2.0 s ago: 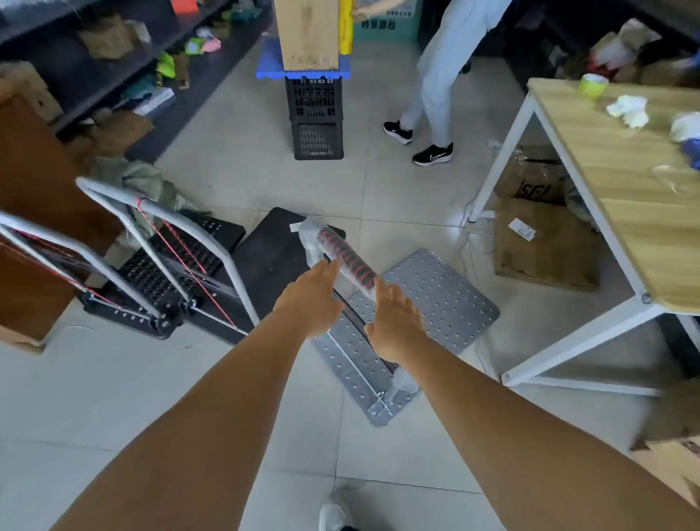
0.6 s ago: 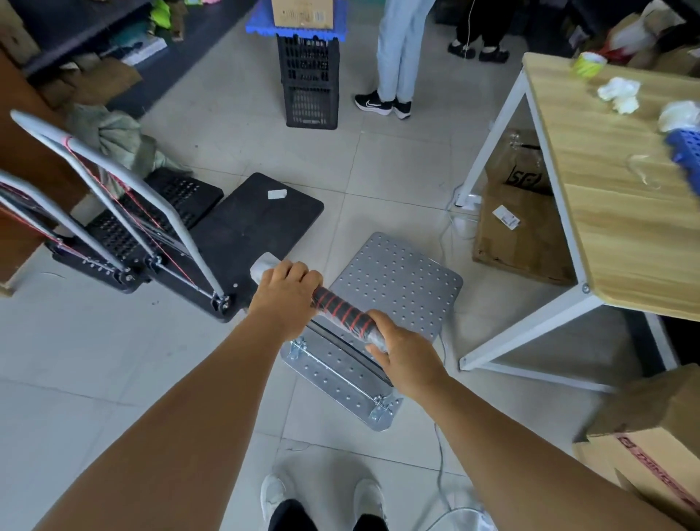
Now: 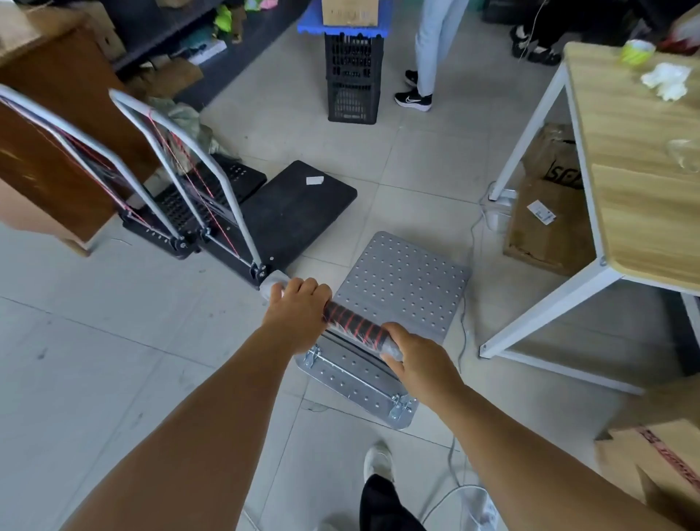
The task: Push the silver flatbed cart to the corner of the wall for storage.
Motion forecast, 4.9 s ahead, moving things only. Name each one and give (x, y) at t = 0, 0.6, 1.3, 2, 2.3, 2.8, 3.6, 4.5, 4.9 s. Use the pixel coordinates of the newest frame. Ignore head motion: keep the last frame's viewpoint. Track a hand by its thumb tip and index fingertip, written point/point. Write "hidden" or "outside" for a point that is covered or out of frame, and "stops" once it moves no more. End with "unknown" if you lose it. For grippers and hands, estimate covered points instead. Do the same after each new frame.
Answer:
silver flatbed cart: (383, 320) (323, 390) (262, 480) outside outside (124, 441) (88, 351) (11, 300) outside
left hand: (334, 313)/(333, 291) (242, 382)/(245, 362) (138, 523)/(140, 492) outside outside/(25, 527) (60, 448)/(45, 432) (60, 352)/(41, 355) outside outside
right hand: (378, 349)/(380, 328) (296, 432)/(300, 399) outside/(219, 528) outside (138, 515)/(144, 487) (154, 403)/(155, 388) (92, 329)/(101, 310) (7, 280)/(10, 272) outside

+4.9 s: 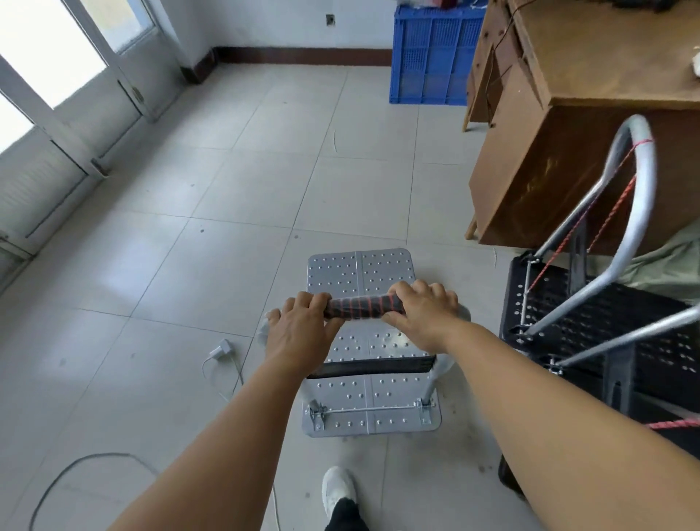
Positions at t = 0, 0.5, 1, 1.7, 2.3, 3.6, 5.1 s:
silver flatbed cart: (366, 337) (349, 245) (349, 185) (315, 126) (286, 84) (229, 23) outside
left hand: (342, 312)/(329, 297) (341, 228)/(331, 224) (340, 174)/(330, 174) (298, 120)/(290, 121) (272, 78)/(266, 81) (220, 17)/(216, 21) outside
right hand: (381, 310)/(391, 296) (374, 230)/(381, 222) (368, 173)/(373, 169) (322, 115)/(325, 115) (293, 76)/(296, 76) (236, 16)/(240, 17) outside

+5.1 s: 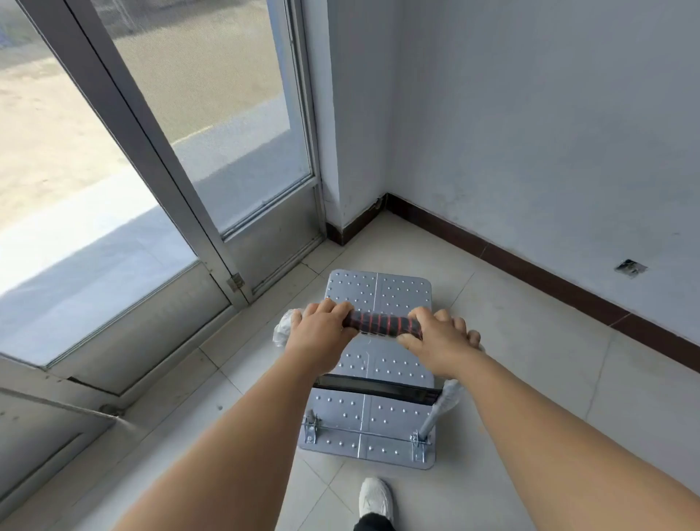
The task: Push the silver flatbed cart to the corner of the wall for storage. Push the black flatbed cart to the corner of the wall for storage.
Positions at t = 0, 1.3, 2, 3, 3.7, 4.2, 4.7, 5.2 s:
silver flatbed cart: (372, 359) (317, 201) (312, 226) hidden hidden hidden hidden hidden
left hand: (355, 322)/(352, 310) (283, 183)/(296, 161) (369, 270)/(381, 241) outside unknown
right hand: (399, 332)/(408, 322) (335, 215)/(338, 194) (400, 305)/(429, 293) unknown

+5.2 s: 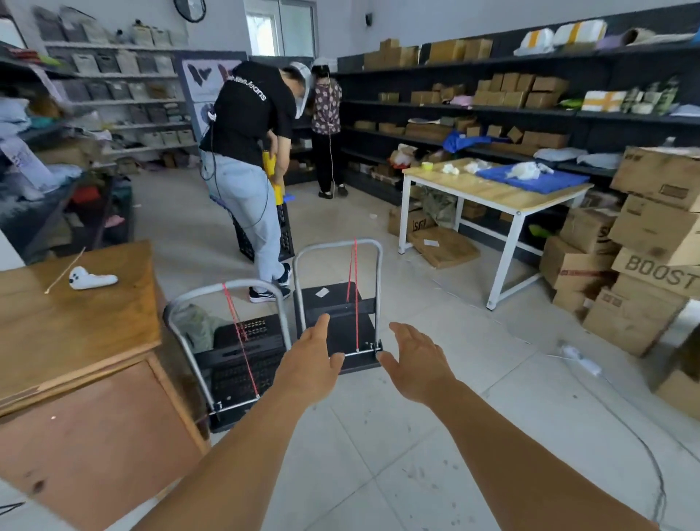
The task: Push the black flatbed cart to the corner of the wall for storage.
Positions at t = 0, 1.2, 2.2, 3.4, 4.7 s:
black solid-deck flatbed cart: (337, 320) (337, 320) (340, 318) (392, 307) (445, 338)
left hand: (341, 350)/(324, 310) (344, 235)/(331, 223) (347, 243)/(337, 241) (433, 236)/(424, 234) (518, 255)/(507, 256)
right hand: (380, 348)/(392, 319) (366, 231)/(369, 221) (360, 238)/(357, 242) (441, 220)/(434, 224) (508, 237)/(500, 244)

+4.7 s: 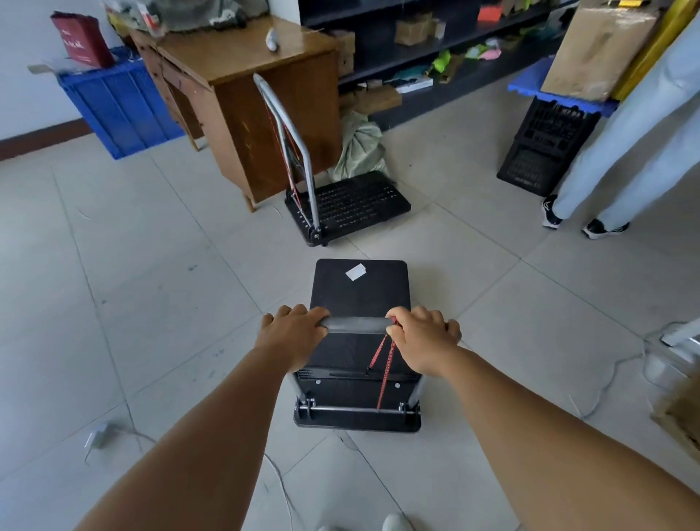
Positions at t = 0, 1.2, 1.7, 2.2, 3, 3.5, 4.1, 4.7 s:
black solid-deck flatbed cart: (359, 345) (280, 348) (241, 319) (213, 286) (150, 254) (111, 234) (60, 214) (10, 202)
left hand: (318, 322)/(327, 309) (230, 338)/(232, 332) (183, 294)/(186, 291) (152, 252)/(153, 251) (80, 203)/(81, 205) (27, 179)/(32, 181) outside outside
right hand: (395, 320)/(389, 317) (293, 305)/(289, 303) (244, 264)/(242, 267) (206, 221)/(203, 227) (128, 179)/(128, 187) (77, 157)/(78, 166) (12, 135)/(15, 143) outside

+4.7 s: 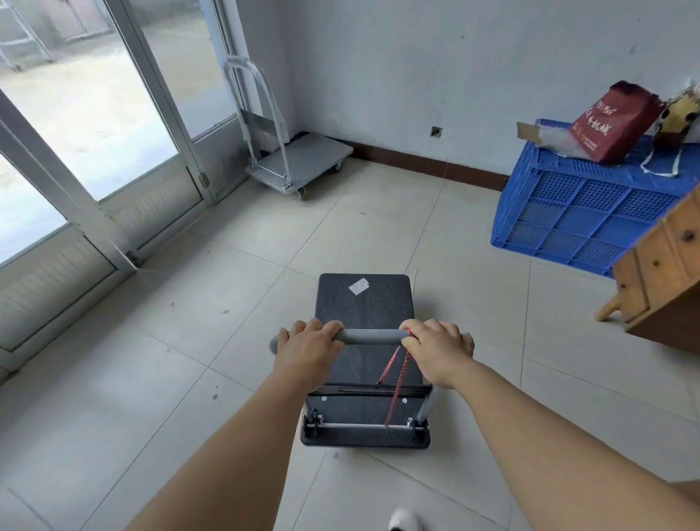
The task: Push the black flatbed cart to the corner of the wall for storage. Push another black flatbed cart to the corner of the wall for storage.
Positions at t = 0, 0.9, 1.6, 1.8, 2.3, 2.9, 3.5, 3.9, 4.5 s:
black solid-deck flatbed cart: (365, 361) (354, 250) (343, 196) (341, 183) (339, 168) (333, 164) (333, 164) hidden hidden
left hand: (334, 335)/(341, 322) (332, 178)/(335, 181) (316, 119)/(319, 117) (314, 109)/(315, 102) (306, 101)/(314, 85) (327, 99)/(332, 83) (412, 142)/(426, 131) (502, 216)/(530, 207) outside
right hand: (408, 332)/(400, 330) (376, 177)/(373, 183) (351, 117)/(349, 124) (348, 107)/(345, 111) (344, 96)/(344, 94) (339, 93)/(352, 87) (421, 148)/(443, 151) (510, 234)/(545, 250) outside

